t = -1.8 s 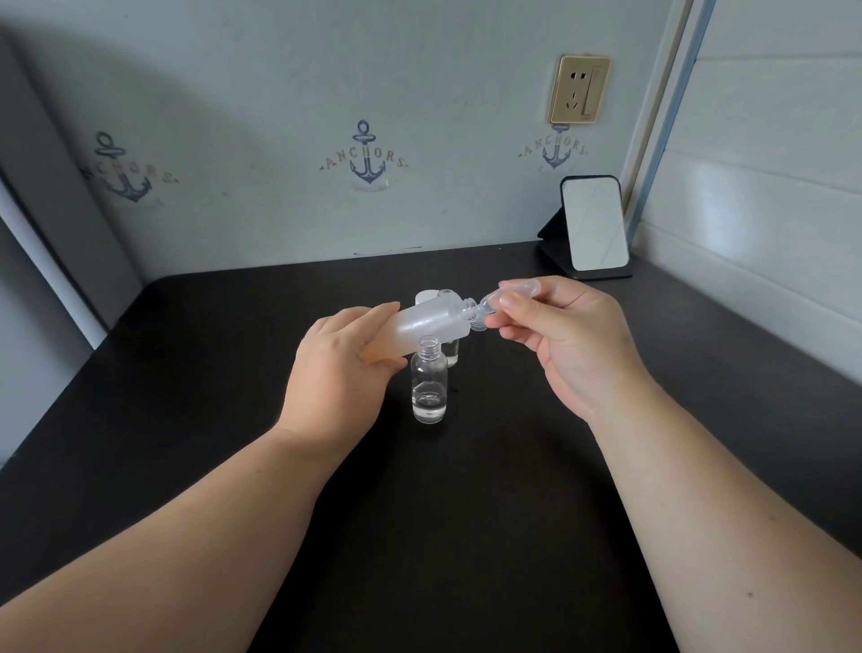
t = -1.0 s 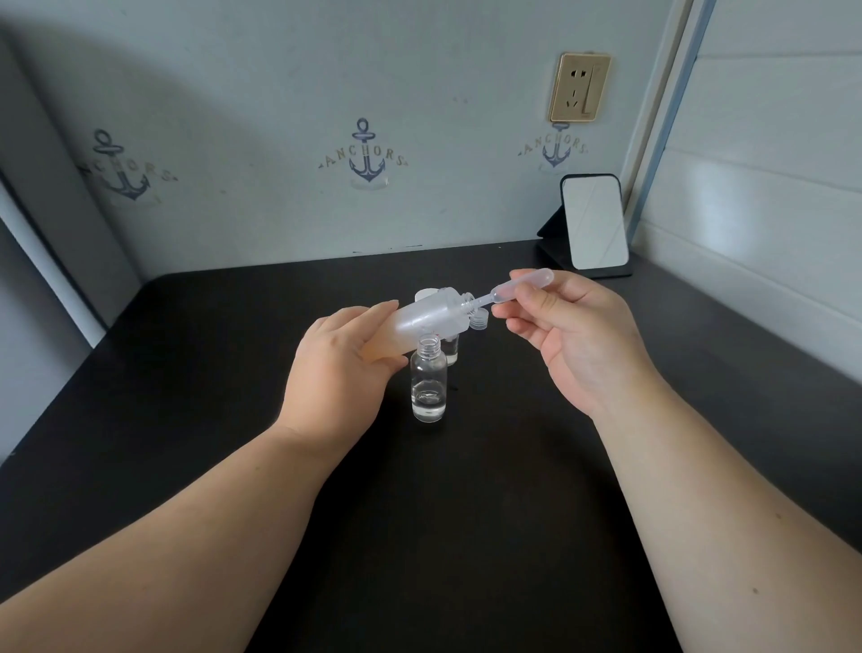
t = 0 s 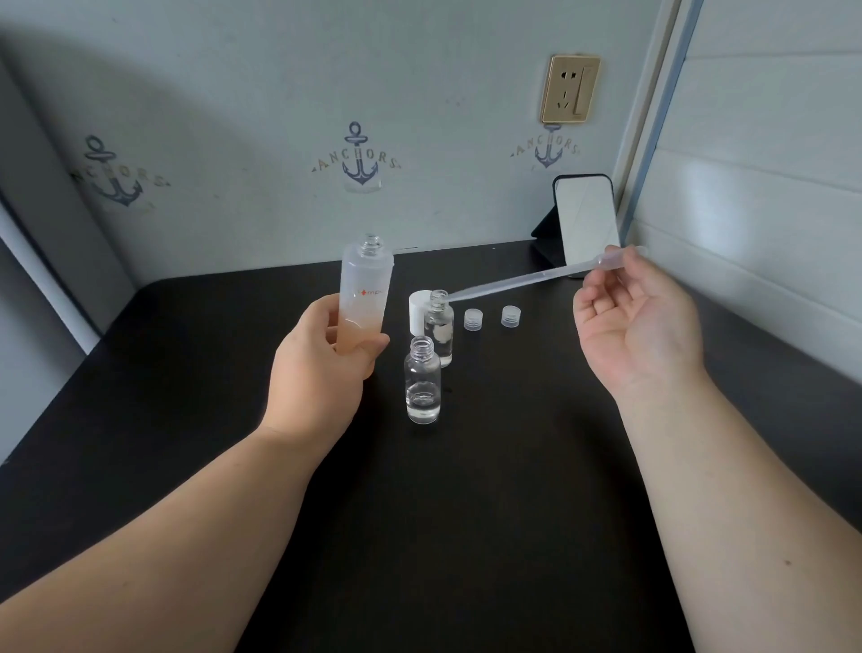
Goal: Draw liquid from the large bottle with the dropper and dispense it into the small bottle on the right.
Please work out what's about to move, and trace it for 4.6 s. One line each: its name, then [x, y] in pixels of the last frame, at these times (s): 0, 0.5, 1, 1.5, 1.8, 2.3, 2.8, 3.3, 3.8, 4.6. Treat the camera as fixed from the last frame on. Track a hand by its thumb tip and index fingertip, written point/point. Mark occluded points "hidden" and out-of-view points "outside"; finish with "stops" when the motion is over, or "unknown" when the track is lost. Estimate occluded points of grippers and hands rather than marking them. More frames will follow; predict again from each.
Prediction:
large frosted orange bottle: [361, 307] [353, 306] [354, 305] [354, 305] [354, 305] [354, 305] [354, 305] [354, 305] [353, 305] [381, 308]
clear plastic dropper: [539, 276] [535, 291] [536, 288] [535, 290] [537, 291] [538, 293] [537, 284] [538, 282] [536, 272] [533, 253]
left hand: [376, 332]/[351, 297] [379, 328]/[342, 294] [389, 347]/[395, 329] [435, 387]/[429, 356] [431, 379]/[425, 346] [433, 380]/[427, 348] [435, 383]/[422, 358] [353, 319]/[340, 300] [376, 330]/[339, 296] [381, 344]/[382, 298]

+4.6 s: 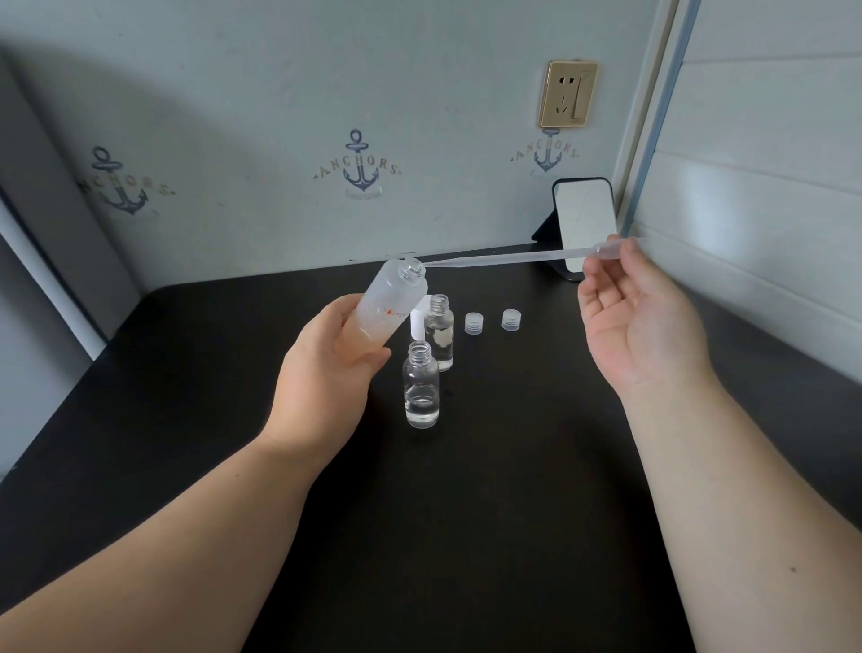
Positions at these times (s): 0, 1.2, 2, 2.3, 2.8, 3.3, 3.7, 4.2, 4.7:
large frosted orange bottle: [381, 312] [401, 336] [397, 336] [395, 334] [385, 324] [360, 312] [351, 310] stops
clear plastic dropper: [532, 257] [477, 312] [477, 304] [493, 295] [536, 273] [535, 267] [537, 288] [535, 292] [535, 295]
left hand: [382, 348]/[382, 302] [386, 363]/[386, 308] [385, 362]/[382, 306] [383, 362]/[380, 306] [374, 356]/[365, 300] [372, 340]/[353, 302] [370, 334]/[338, 300] [337, 330]/[328, 298] [440, 389]/[428, 362]
right hand: [618, 248]/[606, 246] [496, 303]/[494, 294] [529, 286]/[515, 282] [548, 272]/[540, 270] [608, 255]/[600, 256] [616, 255]/[608, 257] [605, 257]/[599, 257] [597, 253]/[594, 254] [597, 252]/[597, 255]

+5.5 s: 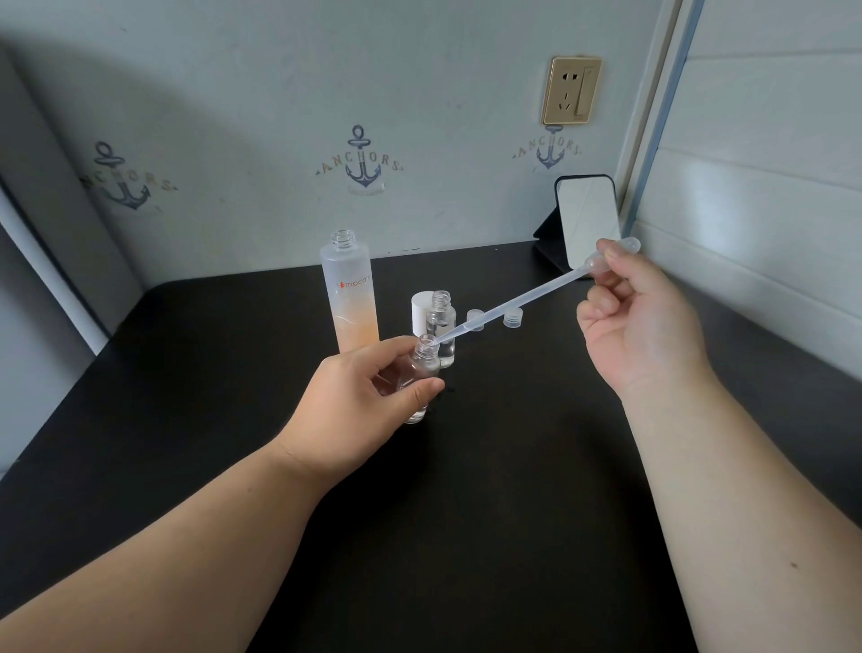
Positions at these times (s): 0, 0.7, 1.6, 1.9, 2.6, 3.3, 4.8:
large frosted orange bottle: [352, 306] [352, 306] [354, 306] [371, 308] [378, 313] [400, 330] [394, 328]
clear plastic dropper: [536, 294] [537, 290] [540, 278] [523, 250] [533, 258] [473, 305] [483, 292]
left hand: [435, 381]/[427, 347] [439, 386]/[424, 359] [377, 328]/[349, 302] [384, 339]/[376, 307] [373, 345]/[372, 305] [385, 357]/[385, 304] [388, 353]/[377, 297]
right hand: [596, 253]/[598, 252] [601, 253]/[598, 251] [607, 259]/[599, 257] [608, 246]/[597, 250] [607, 249]/[606, 243] [505, 292]/[502, 284] [536, 274]/[524, 274]

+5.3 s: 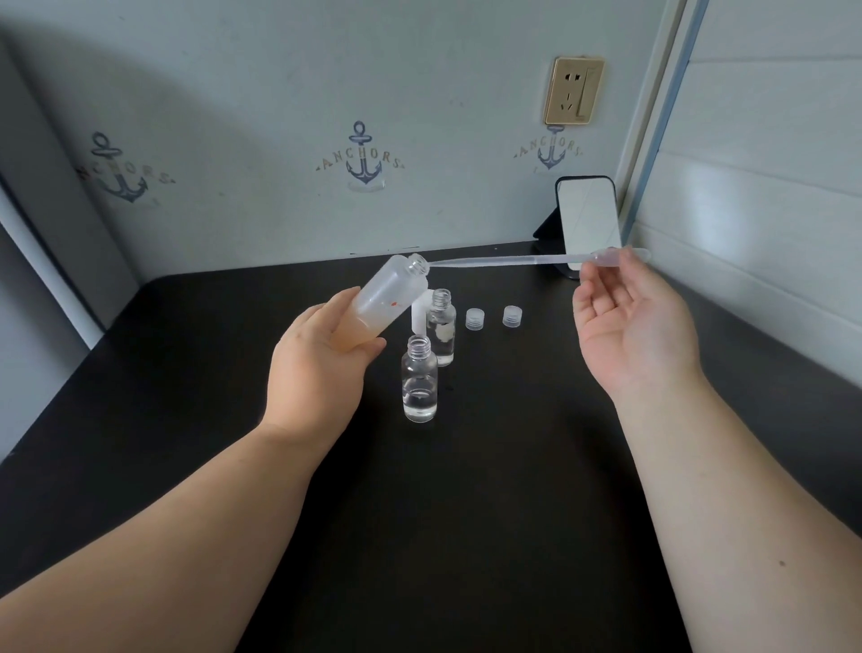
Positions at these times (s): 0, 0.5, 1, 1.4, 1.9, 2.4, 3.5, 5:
large frosted orange bottle: [376, 307] [358, 301] stops
clear plastic dropper: [539, 260] [540, 278] [531, 290] stops
left hand: [374, 336]/[359, 289] [377, 328]/[349, 300] [380, 326]/[341, 292] [343, 342]/[328, 289] [430, 391]/[430, 359] [431, 404]/[432, 347] [432, 402]/[428, 340] [381, 330]/[346, 293]
right hand: [612, 252]/[600, 257] [605, 258]/[597, 260] [598, 254]/[594, 259] [598, 251]/[598, 255] [597, 248]/[597, 252] [599, 247]/[605, 255] [598, 255]/[602, 253] [602, 266]/[591, 262]

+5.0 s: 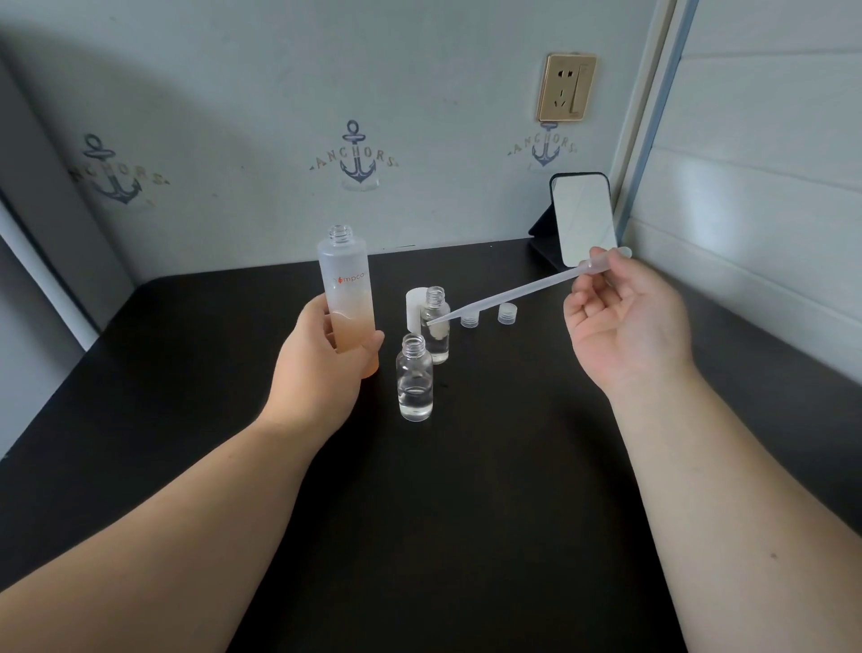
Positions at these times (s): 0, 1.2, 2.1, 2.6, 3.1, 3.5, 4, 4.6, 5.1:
large frosted orange bottle: [349, 302] [374, 311] [395, 328] [395, 326] [390, 326] [381, 319] [372, 310] [366, 304] [348, 304]
clear plastic dropper: [531, 287] [530, 256] [473, 304] [472, 302] [482, 291] [507, 272] [534, 257] [532, 249] [539, 273]
left hand: [375, 328]/[340, 291] [369, 345]/[365, 295] [381, 354]/[380, 300] [384, 355]/[381, 299] [381, 354]/[374, 297] [368, 351]/[359, 294] [368, 343]/[351, 291] [375, 338]/[367, 298] [375, 330]/[341, 297]
right hand: [594, 262]/[584, 258] [604, 245]/[599, 240] [501, 295]/[498, 290] [502, 291]/[497, 284] [531, 276]/[527, 273] [570, 260]/[570, 255] [595, 257]/[599, 251] [605, 255]/[610, 250] [597, 259]/[599, 256]

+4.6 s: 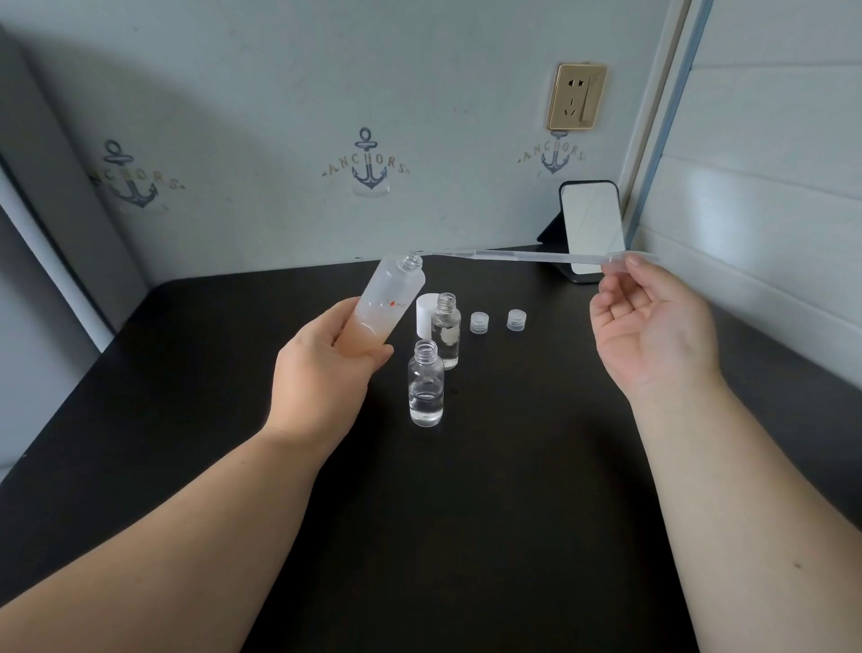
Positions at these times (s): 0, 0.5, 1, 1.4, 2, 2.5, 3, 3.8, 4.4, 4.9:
large frosted orange bottle: [379, 310] [360, 309] [361, 309] [361, 309] [361, 309] [361, 309] [361, 309] [361, 309] [383, 311] [391, 312]
clear plastic dropper: [543, 257] [550, 281] [541, 295] [542, 297] [547, 296] [546, 296] [548, 297] [552, 280] [538, 256] [545, 258]
left hand: [386, 343]/[380, 303] [387, 335]/[353, 302] [347, 342]/[356, 318] [443, 390]/[430, 365] [444, 383]/[450, 351] [444, 390]/[439, 353] [447, 391]/[445, 359] [356, 315]/[339, 290] [399, 345]/[386, 309] [394, 347]/[389, 307]
right hand: [616, 264]/[622, 259] [609, 268]/[610, 265] [604, 268]/[609, 270] [603, 266]/[604, 264] [607, 259]/[610, 264] [602, 260]/[604, 253] [602, 263]/[605, 253] [611, 258]/[609, 255] [619, 250]/[613, 249] [624, 251]/[615, 248]

